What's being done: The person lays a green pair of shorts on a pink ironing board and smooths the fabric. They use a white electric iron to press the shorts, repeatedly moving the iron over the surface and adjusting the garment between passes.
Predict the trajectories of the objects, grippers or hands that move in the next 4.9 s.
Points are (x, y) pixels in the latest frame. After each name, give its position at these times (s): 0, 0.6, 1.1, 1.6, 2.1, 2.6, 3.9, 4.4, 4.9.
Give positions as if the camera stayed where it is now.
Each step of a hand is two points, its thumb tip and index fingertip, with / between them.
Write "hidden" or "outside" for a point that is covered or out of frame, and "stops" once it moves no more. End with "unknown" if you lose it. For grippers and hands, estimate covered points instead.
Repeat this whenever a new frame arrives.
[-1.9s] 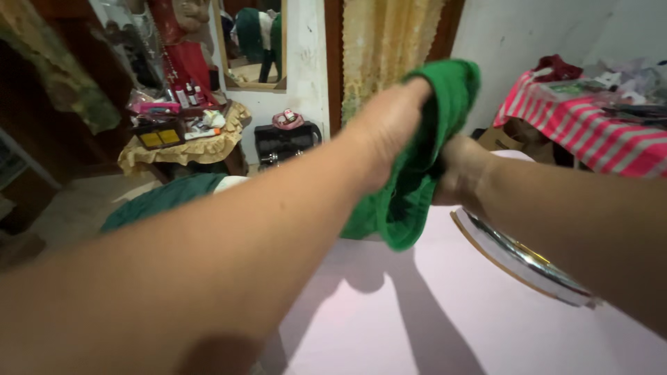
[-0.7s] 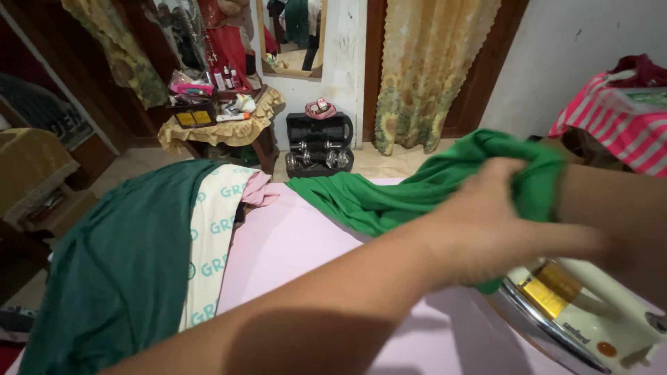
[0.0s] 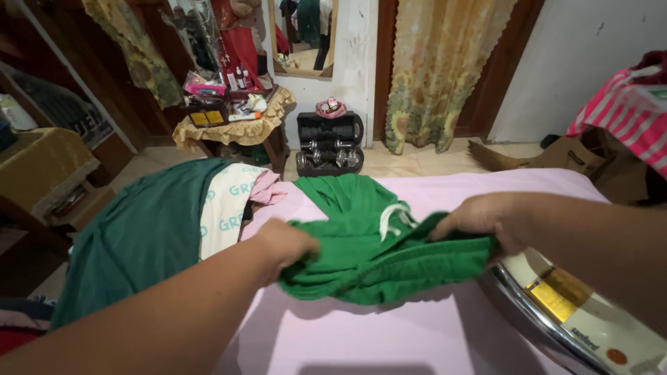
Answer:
green drawstring shorts: (375, 248) (353, 273) (356, 155) (377, 143) (385, 188) (372, 199) (363, 220) (374, 195) (374, 188)
left hand: (322, 250)/(312, 248) (293, 301)/(301, 314) (300, 142)/(289, 152) (337, 86)/(304, 46) (314, 171)/(319, 170) (286, 176)/(282, 184) (265, 229)/(267, 234) (273, 190)/(281, 189) (280, 180)/(278, 185)
right hand: (434, 233)/(440, 242) (400, 266)/(403, 276) (412, 150)/(414, 152) (493, 54)/(507, 38) (461, 122)/(472, 109) (479, 180)/(472, 166) (477, 235)/(465, 235) (477, 164)/(472, 160) (486, 192)/(484, 203)

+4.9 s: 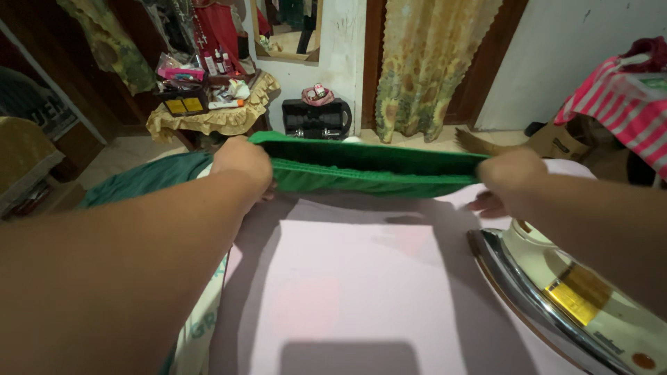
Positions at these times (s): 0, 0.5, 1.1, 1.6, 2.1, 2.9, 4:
green drawstring shorts: (365, 170) (361, 108) (362, 163) (354, 226) (365, 262) (369, 263) (364, 266)
left hand: (267, 163)/(264, 169) (247, 44)/(266, 54) (246, 143)/(258, 141) (265, 253)/(258, 247) (275, 344)/(279, 332) (290, 263)/(281, 279) (287, 240)/(274, 255)
right hand: (478, 171)/(475, 182) (491, 58)/(498, 76) (479, 141)/(462, 134) (478, 278)/(490, 294) (510, 343)/(541, 371) (459, 276)/(478, 295) (429, 218)/(437, 221)

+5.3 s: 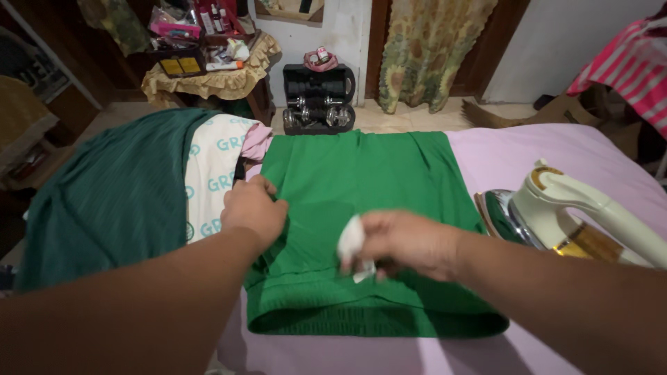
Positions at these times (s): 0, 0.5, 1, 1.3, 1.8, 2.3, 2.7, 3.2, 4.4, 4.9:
green drawstring shorts: (365, 224) (365, 238) stops
white electric iron: (578, 224) (578, 224) (578, 224) (587, 254) (551, 198) (410, 233) (464, 209) (474, 205) (418, 217) (399, 212)
left hand: (282, 205)/(269, 193) (308, 212)/(300, 200) (353, 212)/(352, 194) (350, 215)/(349, 198) (326, 228)/(321, 198) (328, 274)/(301, 205) (323, 281)/(295, 203) (310, 277)/(299, 204) (314, 277)/(303, 205) (301, 260)/(288, 211)
right hand: (360, 261)/(344, 256) (393, 196)/(391, 202) (510, 177)/(566, 154) (519, 203)/(564, 225) (490, 143)/(533, 167) (361, 181)/(404, 189) (422, 161)/(461, 180) (435, 186)/(449, 180) (381, 209)/(395, 188) (364, 203)/(373, 186)

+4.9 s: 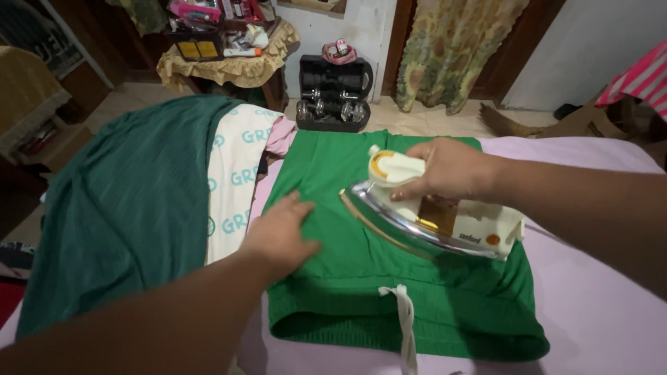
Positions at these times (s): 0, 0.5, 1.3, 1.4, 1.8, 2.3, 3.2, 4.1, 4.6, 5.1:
white electric iron: (436, 214) (405, 225) (375, 240) (372, 239) (401, 217) (438, 232) (523, 215) (509, 215) (511, 246) (548, 211)
left hand: (319, 253)/(308, 202) (286, 226)/(268, 228) (261, 212)/(252, 231) (264, 211)/(254, 229) (281, 229)/(260, 215) (347, 236)/(343, 192) (359, 264)/(354, 196) stops
right hand: (391, 200)/(399, 183) (365, 205)/(381, 187) (344, 246)/(344, 221) (338, 240)/(350, 208) (359, 187)/(388, 169) (390, 199)/(423, 189) (477, 178)/(512, 179) (458, 182)/(482, 182) (463, 208)/(495, 202) (512, 168)/(546, 185)

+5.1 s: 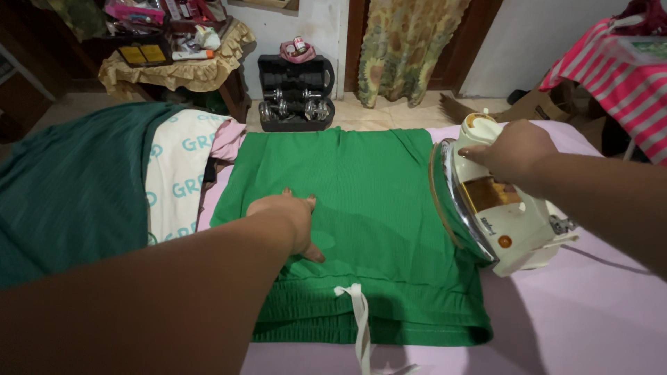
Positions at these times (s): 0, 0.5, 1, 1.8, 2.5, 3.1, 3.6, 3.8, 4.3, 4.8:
green drawstring shorts: (349, 234) (349, 234) (349, 234) (349, 234) (353, 228) (351, 222) (352, 229) (349, 237) (356, 247) (361, 247)
white electric iron: (495, 196) (509, 232) (499, 200) (539, 185) stops
right hand: (463, 156)/(496, 170) (465, 193)/(501, 204) (460, 165)/(495, 173) (470, 166)/(489, 150) (442, 185)/(453, 206) (454, 229)/(464, 242) (455, 256)/(463, 270) (467, 280)/(474, 290) (447, 230)/(464, 243) (447, 222)/(446, 223)

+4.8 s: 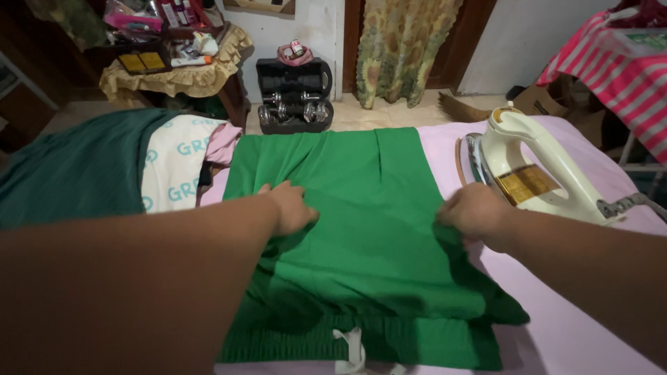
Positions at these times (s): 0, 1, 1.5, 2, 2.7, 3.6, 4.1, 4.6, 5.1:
white electric iron: (534, 177) (534, 177) (534, 177) (534, 177) (522, 187) (430, 226) (433, 190) (418, 202) (404, 186)
left hand: (306, 223)/(308, 215) (321, 203)/(306, 178) (321, 221)/(307, 178) (334, 273)/(314, 205) unknown
right hand: (440, 218)/(440, 219) (405, 192)/(415, 170) (395, 196)/(424, 164) (397, 244)/(420, 200) (495, 151)/(533, 162) (387, 206)/(412, 188) (399, 153)/(439, 164) (386, 189)/(394, 173) (366, 154)/(395, 149)

